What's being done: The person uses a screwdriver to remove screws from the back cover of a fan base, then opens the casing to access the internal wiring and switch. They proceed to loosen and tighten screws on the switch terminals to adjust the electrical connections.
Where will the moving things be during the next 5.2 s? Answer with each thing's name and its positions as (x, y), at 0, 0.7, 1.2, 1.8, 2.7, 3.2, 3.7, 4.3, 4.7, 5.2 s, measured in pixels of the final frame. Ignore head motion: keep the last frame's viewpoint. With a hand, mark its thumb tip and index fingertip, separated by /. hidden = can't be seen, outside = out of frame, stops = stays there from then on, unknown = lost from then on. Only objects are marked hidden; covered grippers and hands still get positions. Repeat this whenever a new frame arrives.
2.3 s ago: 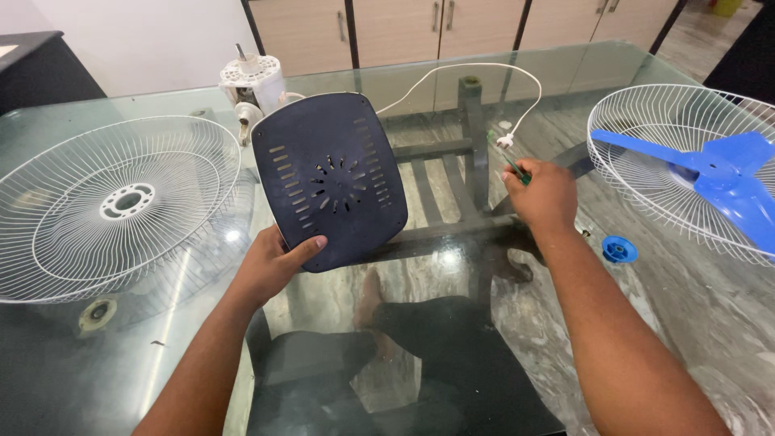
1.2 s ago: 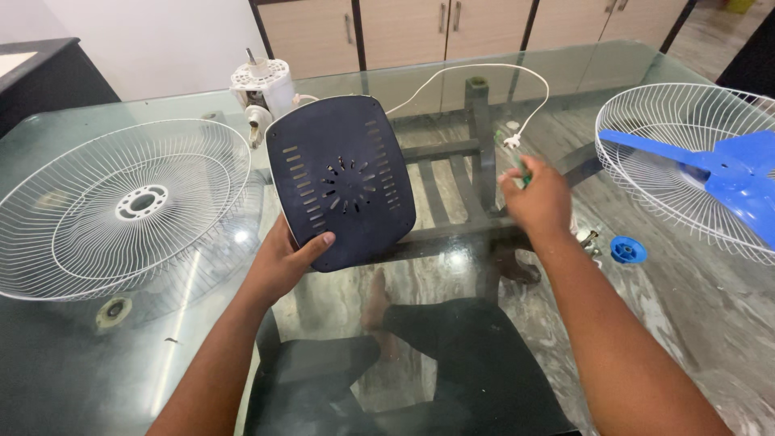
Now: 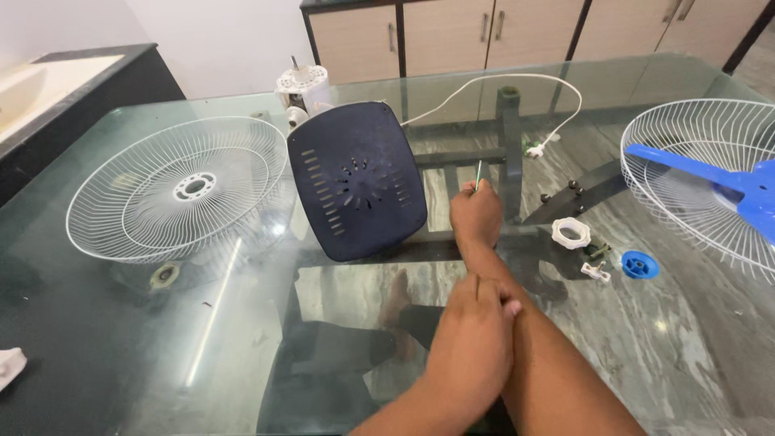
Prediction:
green-handled screwdriver: (478, 178) (477, 175) (475, 174) (472, 172) (423, 186) (431, 186) (435, 185) (432, 177) stops
left hand: (519, 310)/(506, 305) (552, 371)/(538, 363) (578, 385)/(541, 360) (539, 349)/(535, 322) (297, 196)/(276, 173) (298, 192)/(284, 190) (299, 187)/(294, 199) (286, 186)/(303, 194) (289, 187)/(291, 185) (291, 190)/(299, 195)
right hand: (469, 188)/(468, 188) (466, 189)/(467, 186) (464, 187)/(464, 185) (462, 182)/(463, 186) (402, 185)/(411, 177) (407, 189)/(418, 189) (411, 188)/(421, 189) (421, 181)/(417, 193) (422, 182)/(420, 197) (423, 182)/(424, 198)

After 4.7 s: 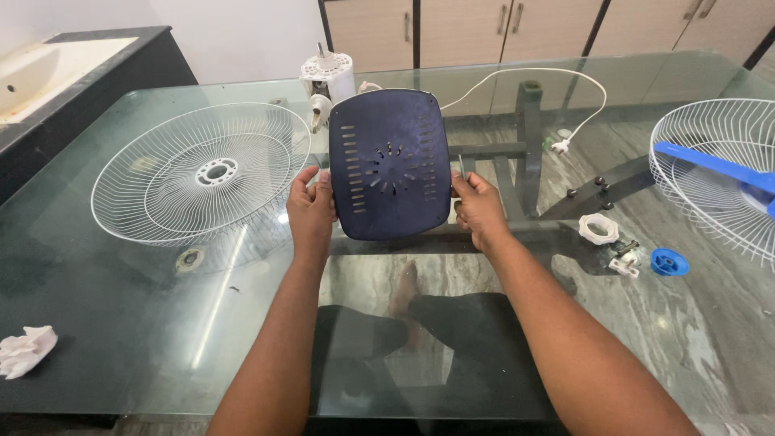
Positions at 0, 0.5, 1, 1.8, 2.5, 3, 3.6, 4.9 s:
green-handled screwdriver: (463, 171) (461, 170) (462, 170) (459, 167) (430, 194) (428, 198) (463, 154) (477, 163)
black vented base cover: (390, 165) (391, 166) (391, 164) (387, 170) (364, 181) (373, 173) (371, 175) (375, 182)
left hand: (325, 172)/(326, 170) (326, 175)/(333, 180) (326, 174)/(334, 181) (332, 173)/(340, 172) (316, 178)/(289, 160) (390, 216)/(326, 152) (382, 218)/(319, 157) (378, 207)/(319, 159)
right hand: (455, 172)/(452, 187) (456, 173)/(455, 188) (457, 173)/(454, 187) (454, 170)/(451, 186) (417, 200)/(422, 206) (406, 212)/(419, 215) (472, 165)/(464, 168) (460, 160)/(474, 158)

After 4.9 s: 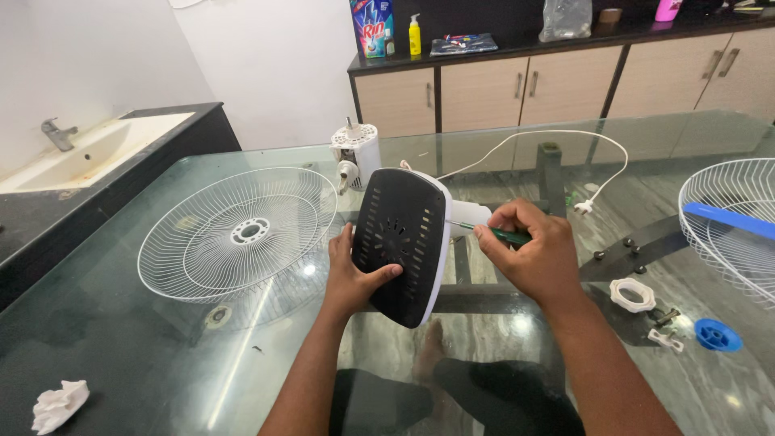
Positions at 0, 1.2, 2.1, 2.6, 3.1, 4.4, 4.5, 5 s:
green-handled screwdriver: (496, 234) (509, 208) (511, 206) (514, 208) (518, 208) (513, 205) (514, 204) (519, 210)
white fan base housing: (446, 233) (457, 239) (459, 234) (462, 231) (464, 231) (461, 228) (461, 230) (465, 234)
left hand: (400, 272)/(345, 225) (399, 268)/(365, 234) (400, 269)/(366, 232) (402, 270)/(366, 230) (404, 271)/(366, 229) (407, 271)/(364, 221) (407, 271)/(359, 221) (410, 270)/(340, 219)
right hand: (479, 231)/(494, 228) (492, 210)/(489, 209) (504, 205)/(491, 209) (511, 204)/(494, 208) (515, 204)/(497, 205) (506, 202)/(494, 205) (504, 204)/(493, 203) (502, 208)/(495, 209)

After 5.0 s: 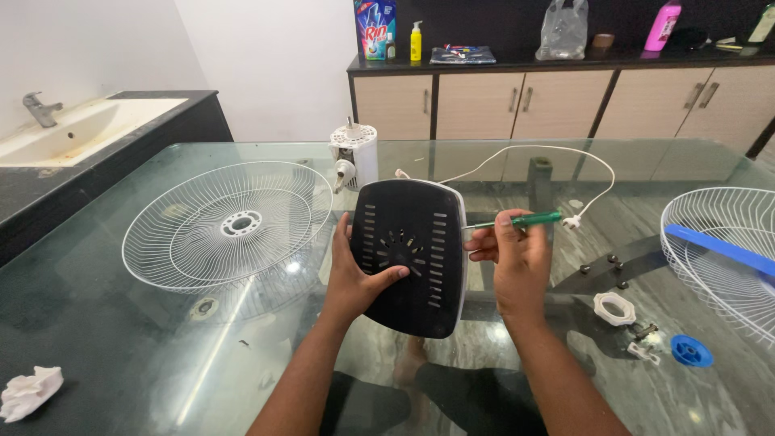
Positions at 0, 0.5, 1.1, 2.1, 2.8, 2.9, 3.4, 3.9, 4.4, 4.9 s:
green-handled screwdriver: (521, 220) (494, 247) (476, 257) (477, 259) (456, 265) (459, 267) (548, 249) (621, 234) (548, 237) (523, 248)
black vented base cover: (408, 256) (405, 256) (403, 257) (408, 259) (403, 262) (400, 268) (477, 209) (559, 178) (541, 214) (531, 227)
white fan base housing: (464, 240) (463, 227) (460, 207) (462, 207) (450, 208) (450, 204) (398, 278) (413, 255) (389, 230) (390, 230)
left hand: (407, 272)/(340, 216) (398, 260)/(349, 219) (375, 242)/(358, 221) (363, 249)/(355, 218) (352, 236)/(355, 217) (341, 231)/(359, 222) (359, 234)/(377, 253) (366, 238)/(380, 245) (339, 230)/(356, 239) (341, 229)/(359, 239)
right hand: (505, 217)/(497, 218) (472, 231)/(476, 226) (458, 243)/(462, 231) (462, 259)/(464, 236) (429, 262)/(443, 238) (430, 265)/(442, 243) (543, 214)/(554, 207) (585, 212)/(627, 215) (549, 245)/(545, 227) (522, 258)/(521, 237)

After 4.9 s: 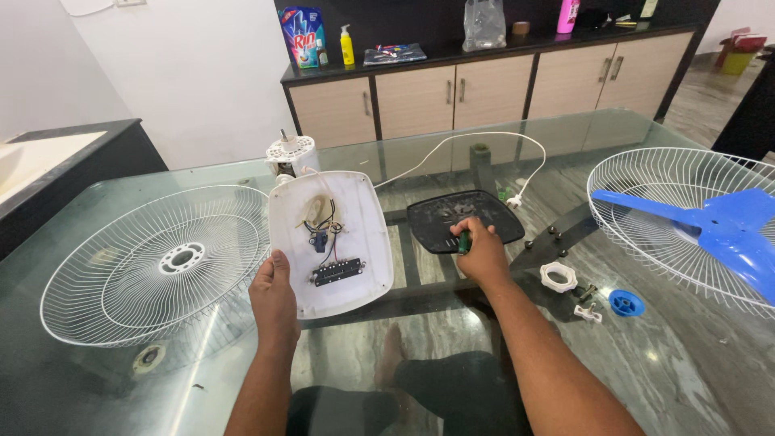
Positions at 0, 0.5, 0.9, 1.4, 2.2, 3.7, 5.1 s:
green-handled screwdriver: (464, 240) (435, 254) (452, 238) (371, 289) (368, 283) (369, 281) (373, 279)
white fan base housing: (329, 245) (328, 252) (348, 269) (345, 272) (350, 268) (357, 265) (358, 266)
left hand: (277, 252)/(299, 258) (269, 249)/(293, 254) (281, 252)/(288, 246) (298, 257)/(312, 257) (324, 275)/(324, 266) (324, 280)/(327, 266) (324, 282)/(329, 266)
right hand: (464, 250)/(460, 230) (423, 250)/(430, 248) (433, 224)/(443, 212) (358, 285)/(362, 274) (352, 281)/(358, 277) stops

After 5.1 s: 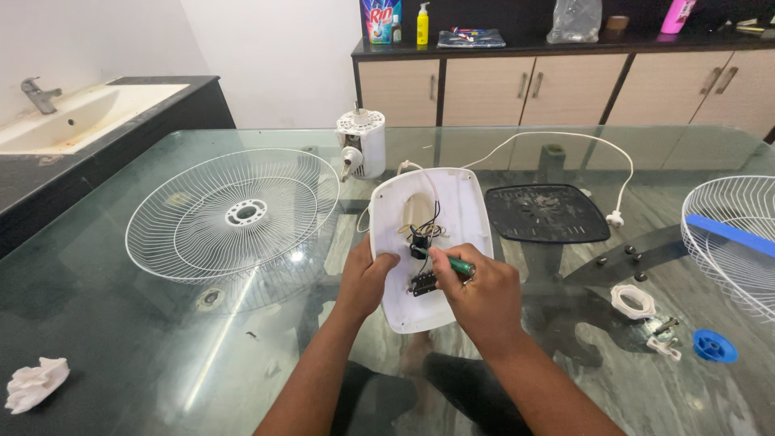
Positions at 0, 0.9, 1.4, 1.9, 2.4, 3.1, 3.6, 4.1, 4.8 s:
green-handled screwdriver: (452, 262) (452, 253) (458, 253) (455, 255) (453, 258) (441, 252) (427, 256) (417, 252) (423, 255)
left hand: (393, 256)/(398, 240) (392, 259)/(397, 244) (392, 260)/(398, 244) (394, 262)/(396, 245) (395, 266)/(398, 249) (391, 264)/(401, 242) (392, 274)/(400, 248) stops
right hand: (430, 254)/(438, 259) (435, 252)/(438, 250) (441, 251)/(443, 248) (438, 255)/(441, 248) (435, 262)/(435, 251) (441, 255)/(445, 258) (433, 262)/(443, 268) (432, 264)/(451, 273) (430, 266)/(443, 261)

